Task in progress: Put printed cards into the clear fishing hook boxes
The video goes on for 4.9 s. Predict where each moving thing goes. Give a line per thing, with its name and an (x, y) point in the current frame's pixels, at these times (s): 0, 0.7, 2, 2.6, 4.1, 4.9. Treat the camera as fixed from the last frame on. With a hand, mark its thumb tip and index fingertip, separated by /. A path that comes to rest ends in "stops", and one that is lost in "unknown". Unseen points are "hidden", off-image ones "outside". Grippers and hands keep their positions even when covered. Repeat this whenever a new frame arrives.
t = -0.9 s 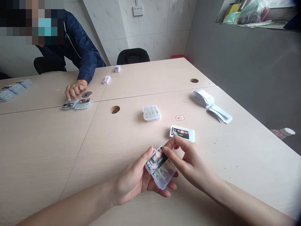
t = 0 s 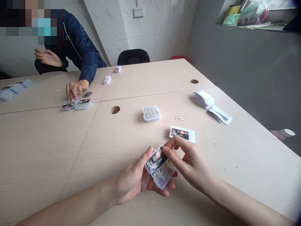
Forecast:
clear plastic fishing hook box: (160, 168) (159, 167) (160, 167) (159, 165) (157, 164) (156, 163)
left hand: (152, 146)/(174, 157) (152, 145)/(173, 162) (152, 145)/(175, 158) (150, 143)/(174, 157) (151, 145)/(168, 159) (149, 142)/(169, 154)
right hand: (165, 148)/(169, 156) (166, 150)/(168, 156) (166, 146)/(168, 150) (168, 142)/(169, 149) (167, 149)/(166, 153) (166, 150)/(166, 150)

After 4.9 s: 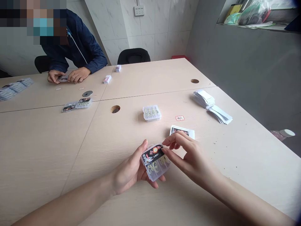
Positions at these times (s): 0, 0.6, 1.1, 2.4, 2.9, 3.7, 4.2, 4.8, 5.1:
clear plastic fishing hook box: (156, 162) (157, 162) (157, 161) (157, 155) (157, 158) (159, 159) (159, 159) (157, 159) (156, 157)
left hand: (149, 141)/(169, 153) (152, 145)/(167, 156) (151, 143)/(167, 158) (161, 156)/(165, 166) (162, 162)/(166, 165) (166, 163)/(163, 170) (167, 164)/(164, 169) (162, 160)/(164, 164) (160, 159)/(166, 157)
right hand: (166, 149)/(166, 149) (169, 150)/(166, 155) (172, 151)/(169, 157) (168, 148)/(168, 153) (169, 151)/(169, 156) (169, 153)/(172, 163) (170, 156)/(176, 164) (165, 150)/(171, 157) (167, 150)/(169, 155)

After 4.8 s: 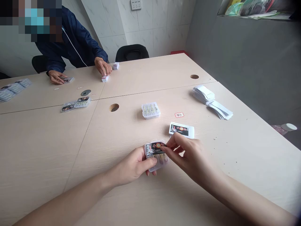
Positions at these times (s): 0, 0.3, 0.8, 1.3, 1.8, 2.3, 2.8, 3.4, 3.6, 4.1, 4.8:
left hand: (161, 157)/(163, 161) (159, 156)/(165, 154) (164, 157)/(168, 150) (166, 158)/(169, 152) (165, 159)/(168, 156) (166, 160)/(165, 163) (165, 158)/(168, 156) (160, 153)/(162, 147) (162, 154)/(165, 145) (161, 154)/(164, 143) (161, 155)/(164, 155)
right hand: (164, 147)/(170, 153) (166, 147)/(168, 152) (165, 147)/(168, 154) (166, 149)/(172, 158) (166, 151)/(174, 160) (166, 152)/(171, 161) (167, 151)/(171, 157) (164, 149)/(165, 147) (166, 148)/(166, 148) (166, 145)/(167, 149) (168, 145)/(167, 146)

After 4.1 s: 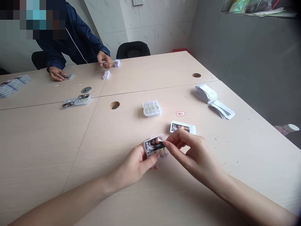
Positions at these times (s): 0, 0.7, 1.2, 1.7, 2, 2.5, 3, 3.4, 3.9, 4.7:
left hand: (162, 153)/(165, 141) (162, 153)/(164, 153) (162, 153)/(164, 156) (163, 154)/(163, 159) (161, 153)/(161, 161) (162, 154)/(162, 160) (162, 155)/(167, 146) (161, 155)/(165, 153) (161, 156)/(165, 145) (162, 158)/(165, 162)
right hand: (167, 143)/(168, 148) (169, 143)/(168, 144) (165, 148)/(166, 144) (169, 143)/(169, 146) (170, 147)/(168, 149) (170, 149)/(170, 150) (168, 138)/(169, 145) stops

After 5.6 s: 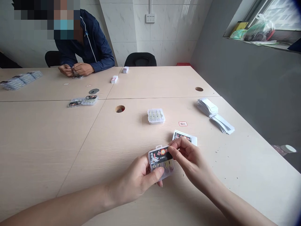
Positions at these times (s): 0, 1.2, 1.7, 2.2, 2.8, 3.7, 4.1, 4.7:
clear plastic fishing hook box: (161, 163) (164, 164) (164, 164) (164, 164) (164, 164) (164, 165) (164, 167) (165, 171)
black printed card: (160, 156) (162, 156) (162, 156) (162, 156) (163, 156) (162, 156) (164, 159) (165, 162)
left hand: (165, 167)/(170, 158) (169, 168)/(169, 172) (169, 167)/(170, 171) (169, 167)/(169, 171) (169, 168)/(170, 173) (167, 167)/(168, 171) (170, 172)/(168, 176) (169, 175)/(170, 174)
right hand: (170, 145)/(173, 154) (173, 149)/(173, 153) (172, 149)/(174, 154) (171, 149)/(174, 153) (174, 146)/(176, 148) (176, 144)/(175, 148) (171, 149)/(171, 155) (169, 152)/(170, 158)

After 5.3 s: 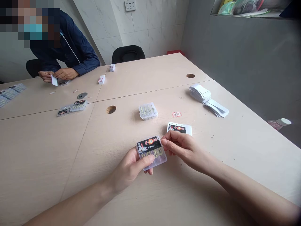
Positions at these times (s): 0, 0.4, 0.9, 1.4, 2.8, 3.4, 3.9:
clear plastic fishing hook box: (152, 153) (152, 153) (151, 154) (152, 154) (154, 157) (155, 156) (158, 147)
black printed card: (149, 145) (149, 145) (149, 145) (150, 148) (152, 150) (154, 150) (158, 140)
left hand: (155, 155)/(160, 153) (155, 154)/(159, 156) (153, 151)/(160, 153) (155, 153)/(162, 151) (159, 158)/(164, 162) (159, 160)/(163, 150) (155, 146)/(160, 140)
right hand: (164, 140)/(167, 150) (163, 144)/(162, 149) (163, 143)/(163, 148) (163, 141)/(164, 148) (164, 138)/(170, 150) (166, 140)/(172, 150) (172, 137)/(172, 144)

